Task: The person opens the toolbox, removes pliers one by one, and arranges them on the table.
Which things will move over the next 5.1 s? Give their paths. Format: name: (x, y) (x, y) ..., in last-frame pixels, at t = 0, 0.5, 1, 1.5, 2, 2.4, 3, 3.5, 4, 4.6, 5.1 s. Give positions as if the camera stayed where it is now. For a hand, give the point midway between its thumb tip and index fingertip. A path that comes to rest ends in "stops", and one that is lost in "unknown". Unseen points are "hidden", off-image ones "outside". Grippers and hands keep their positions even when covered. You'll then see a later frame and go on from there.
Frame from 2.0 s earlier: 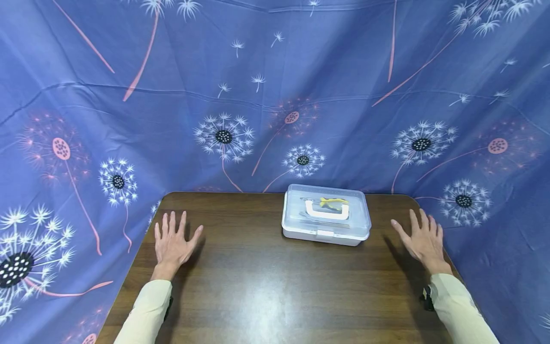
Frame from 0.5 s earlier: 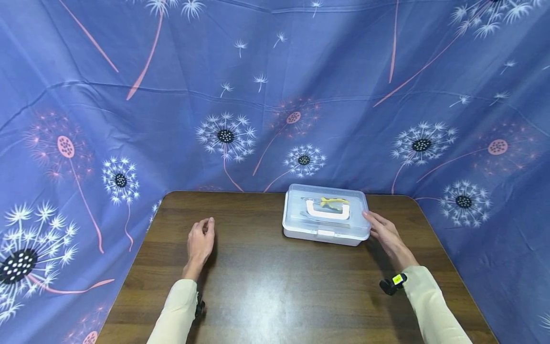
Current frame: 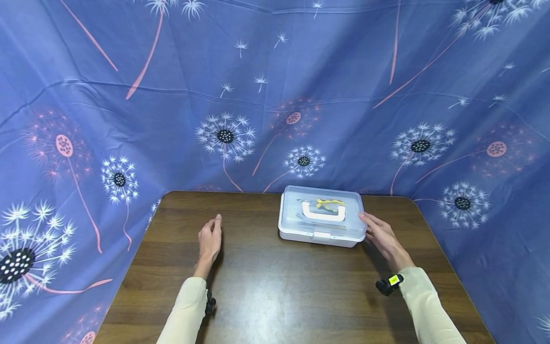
white toolbox with clear lid: (322, 217) (314, 219) (304, 221) (296, 224) (294, 227) (294, 230) (296, 237) (296, 244) (296, 253) stops
left hand: (223, 221) (239, 218) (253, 217) (260, 216) (258, 218) (258, 221) (257, 228) (258, 234) (257, 244) (254, 246) (253, 238)
right hand: (369, 215) (360, 216) (349, 217) (341, 219) (340, 221) (340, 225) (342, 233) (344, 242) (347, 251) (354, 258) (348, 286)

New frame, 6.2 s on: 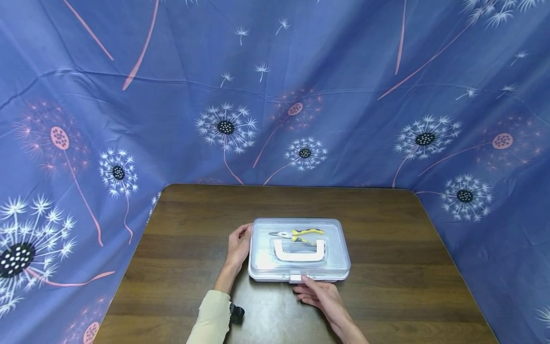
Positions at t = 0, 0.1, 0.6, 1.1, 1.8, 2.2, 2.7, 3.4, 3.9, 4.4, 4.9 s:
right hand: (305, 284) (306, 285) (306, 290) (308, 301) (312, 292) (339, 288) (348, 270) (355, 253) (356, 245) (355, 222) (355, 205)

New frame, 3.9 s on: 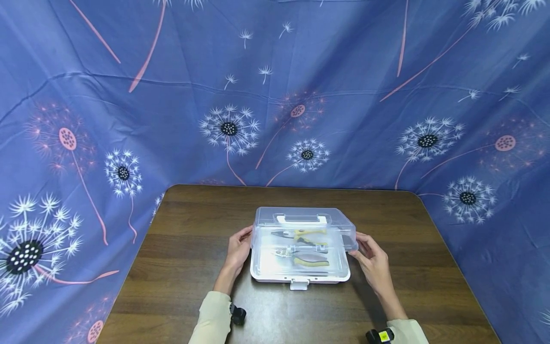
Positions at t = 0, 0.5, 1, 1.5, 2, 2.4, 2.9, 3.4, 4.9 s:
white toolbox with clear lid: (302, 248) (301, 246) (301, 241) (300, 238) stops
yellow needle-nose pliers: (301, 235) (301, 235) (301, 235) (301, 235) (301, 235) (301, 235) (301, 235) (301, 235) (287, 182)
right hand: (358, 246) (357, 223) (357, 206) (348, 205) (343, 202) (337, 209) (339, 209) (345, 194) (299, 188)

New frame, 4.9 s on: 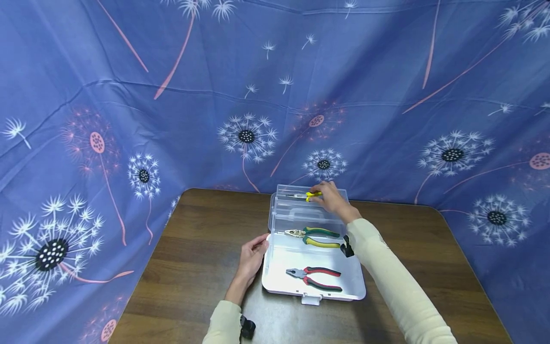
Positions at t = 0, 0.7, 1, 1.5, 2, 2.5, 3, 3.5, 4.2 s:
yellow needle-nose pliers: (312, 197) (311, 195) (319, 190) (343, 187) (364, 193) (378, 211) (380, 232) (379, 240) (380, 242)
right hand: (315, 197) (314, 197) (320, 190) (344, 181) (369, 188) (385, 207) (388, 229) (387, 240) (389, 242)

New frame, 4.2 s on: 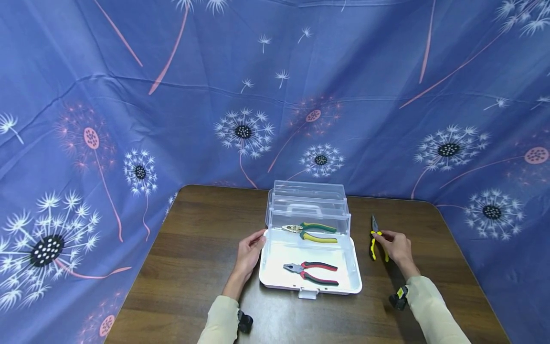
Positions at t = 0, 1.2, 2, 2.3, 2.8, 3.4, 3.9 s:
right hand: (385, 237) (375, 221) (336, 223) (323, 228) (311, 232) (305, 234) (300, 239)

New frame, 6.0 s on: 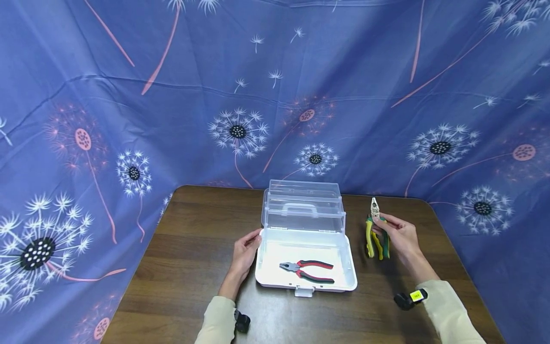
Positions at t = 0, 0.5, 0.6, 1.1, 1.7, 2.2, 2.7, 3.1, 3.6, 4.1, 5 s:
green and yellow pliers: (376, 224) (393, 233) (395, 234) (395, 239) stops
right hand: (382, 218) (399, 227) (400, 228) (402, 235) (405, 238) (407, 240) (396, 238) (381, 243) (354, 254) (328, 263) (305, 275)

